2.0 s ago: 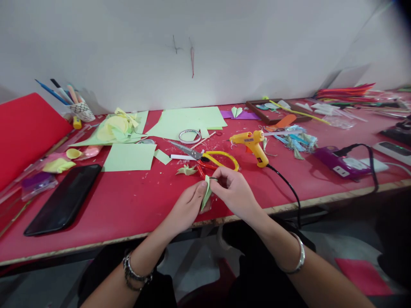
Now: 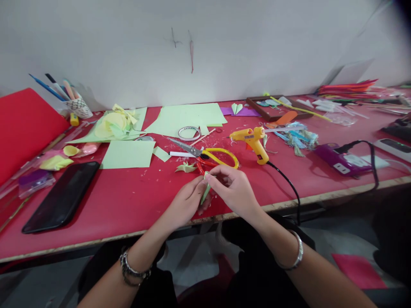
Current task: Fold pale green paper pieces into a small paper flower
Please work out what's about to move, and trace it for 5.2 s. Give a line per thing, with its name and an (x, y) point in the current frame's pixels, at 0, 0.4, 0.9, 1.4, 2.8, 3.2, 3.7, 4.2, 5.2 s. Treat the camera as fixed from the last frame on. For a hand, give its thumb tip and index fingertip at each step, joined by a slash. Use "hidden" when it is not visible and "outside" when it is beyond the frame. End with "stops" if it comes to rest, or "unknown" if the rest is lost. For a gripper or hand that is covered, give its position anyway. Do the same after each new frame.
folded pale green paper cone: (206, 191) (208, 178) (214, 172) (213, 169) (199, 171) (198, 171) (198, 174) (204, 181) (205, 182)
left hand: (209, 179)/(211, 193) (216, 191)/(209, 171) (184, 166)/(183, 151) (193, 174)/(194, 170) (199, 174)/(205, 168) (197, 174)/(204, 170) (194, 172)/(200, 178) (204, 177)/(206, 187) (202, 174)/(205, 192)
right hand: (206, 176)/(207, 181) (213, 169)/(213, 176) (220, 163)/(222, 172) (222, 160)/(222, 170) (207, 172)/(205, 172) (206, 176)/(204, 176) (220, 163)/(212, 164) (208, 173)/(199, 169) (206, 174)/(199, 171)

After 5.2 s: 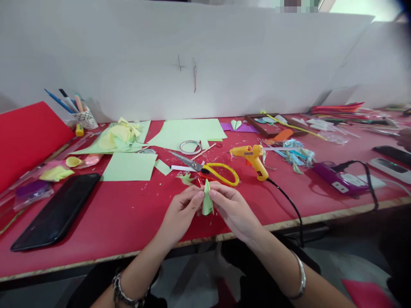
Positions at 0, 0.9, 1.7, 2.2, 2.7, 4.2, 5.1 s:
folded pale green paper cone: (207, 199) (208, 204) (208, 206) (211, 209) (212, 209) (207, 203) (205, 199)
left hand: (204, 192)/(206, 210) (205, 194)/(213, 201) (208, 196)/(206, 210) (214, 202)/(216, 213) (215, 202)/(216, 211) (209, 199)/(209, 209) (204, 192)/(204, 209)
right hand: (208, 192)/(202, 188) (208, 194)/(203, 195) (208, 194)/(205, 195) (212, 191)/(206, 197) (213, 189)/(208, 196) (212, 191)/(207, 190) (206, 194)/(199, 186)

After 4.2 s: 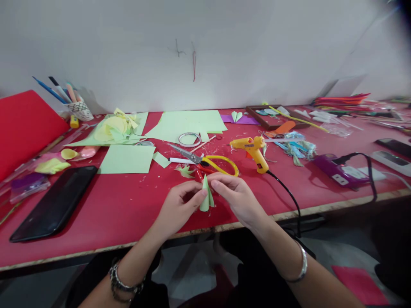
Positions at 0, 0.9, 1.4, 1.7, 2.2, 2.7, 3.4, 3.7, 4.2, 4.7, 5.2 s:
folded pale green paper cone: (206, 195) (203, 191) (201, 188) (197, 182) (198, 183) (202, 184) (209, 186) (212, 188) (212, 188) (212, 188) (213, 185)
left hand: (208, 191)/(208, 201) (203, 184)/(203, 201) (201, 182)/(205, 189) (198, 181)/(200, 185) (200, 183)/(200, 182) (188, 177)/(193, 173) (194, 185)/(195, 181) (196, 186)/(197, 184) (188, 179)/(192, 184) (197, 187)/(198, 186) (187, 181)/(188, 183)
right hand: (211, 183)/(206, 182) (205, 186)/(197, 178) (208, 182)/(200, 179) (198, 196)/(197, 189) (202, 193)/(200, 181) (204, 190)/(201, 183) (207, 190)/(204, 182) (206, 191)/(203, 184) (207, 190)/(204, 185) (207, 190)/(203, 185) (209, 187)/(206, 184)

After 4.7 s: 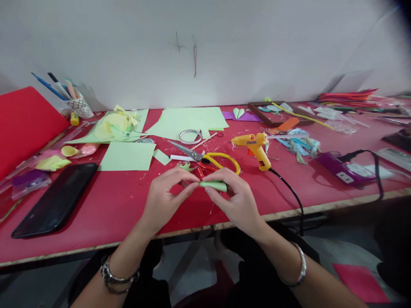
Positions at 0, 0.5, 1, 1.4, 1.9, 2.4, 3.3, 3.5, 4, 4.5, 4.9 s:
left hand: (197, 184)/(198, 183) (187, 178)/(189, 180) (182, 175)/(183, 184) (197, 190)/(204, 186) (197, 191)/(201, 189) (194, 190)/(195, 189) (179, 175)/(175, 188) (196, 189)/(194, 178) (198, 190)/(201, 187) (197, 186)/(198, 183) (196, 184)/(197, 184)
right hand: (208, 188)/(203, 182) (210, 184)/(207, 181) (209, 185)/(207, 181) (209, 187)/(206, 183) (208, 187)/(207, 184) (209, 187)/(206, 184) (212, 185)/(210, 182) (211, 187)/(209, 183) (209, 188)/(207, 181) (211, 187)/(208, 182) (211, 186)/(210, 170)

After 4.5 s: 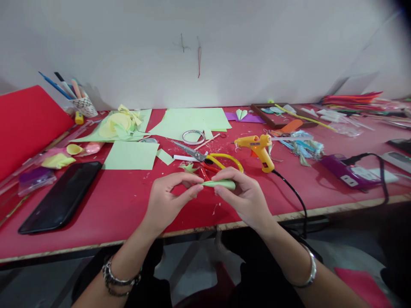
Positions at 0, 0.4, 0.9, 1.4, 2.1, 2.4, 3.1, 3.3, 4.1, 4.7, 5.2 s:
folded pale green paper cone: (220, 184) (219, 184) (218, 183) (217, 184) (208, 172) (201, 168) (194, 160) (195, 161) stops
yellow hot glue gun: (258, 148) (258, 148) (258, 148) (258, 148) (258, 148) (258, 147) (262, 152) (257, 155) (243, 163) (244, 163) (246, 161)
left hand: (201, 186)/(202, 183) (201, 184)/(202, 184) (204, 186)/(211, 180) (204, 184)/(206, 206) (199, 179)/(195, 201) (194, 177)/(189, 197) (187, 172)/(185, 190) (187, 174)/(183, 190) (188, 176)/(182, 186) stops
right hand: (216, 187)/(213, 182) (215, 186)/(214, 170) (213, 188)/(211, 179) (214, 187)/(213, 180) (262, 158)/(265, 151) (263, 160)/(272, 146) (244, 166)/(261, 167) (237, 171)/(254, 169) (230, 177)/(245, 170) (236, 176)/(247, 172) (241, 175)/(249, 171)

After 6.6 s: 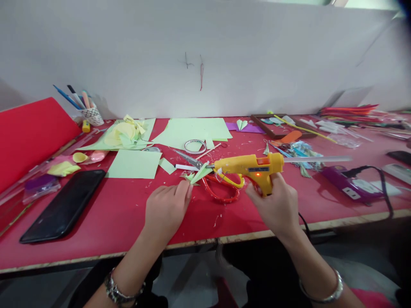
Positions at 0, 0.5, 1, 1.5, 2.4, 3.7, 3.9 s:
folded pale green paper cone: (201, 174) (200, 173) (200, 173) (200, 173) (201, 172) (219, 186) (227, 193)
yellow hot glue gun: (255, 169) (250, 172) (252, 171) (258, 166) (258, 169) (278, 162) (278, 162)
left hand: (190, 187)/(183, 195) (190, 187)/(183, 196) (189, 187)/(183, 195) (190, 186)/(184, 195) (192, 183)/(197, 195) (203, 195)/(207, 211) (211, 201)/(211, 220)
right hand: (250, 183)/(256, 180) (248, 185)/(253, 182) (249, 184)/(255, 183) (252, 179)/(259, 177) (266, 178)/(268, 167) (239, 209)/(242, 162) (226, 212)/(223, 182)

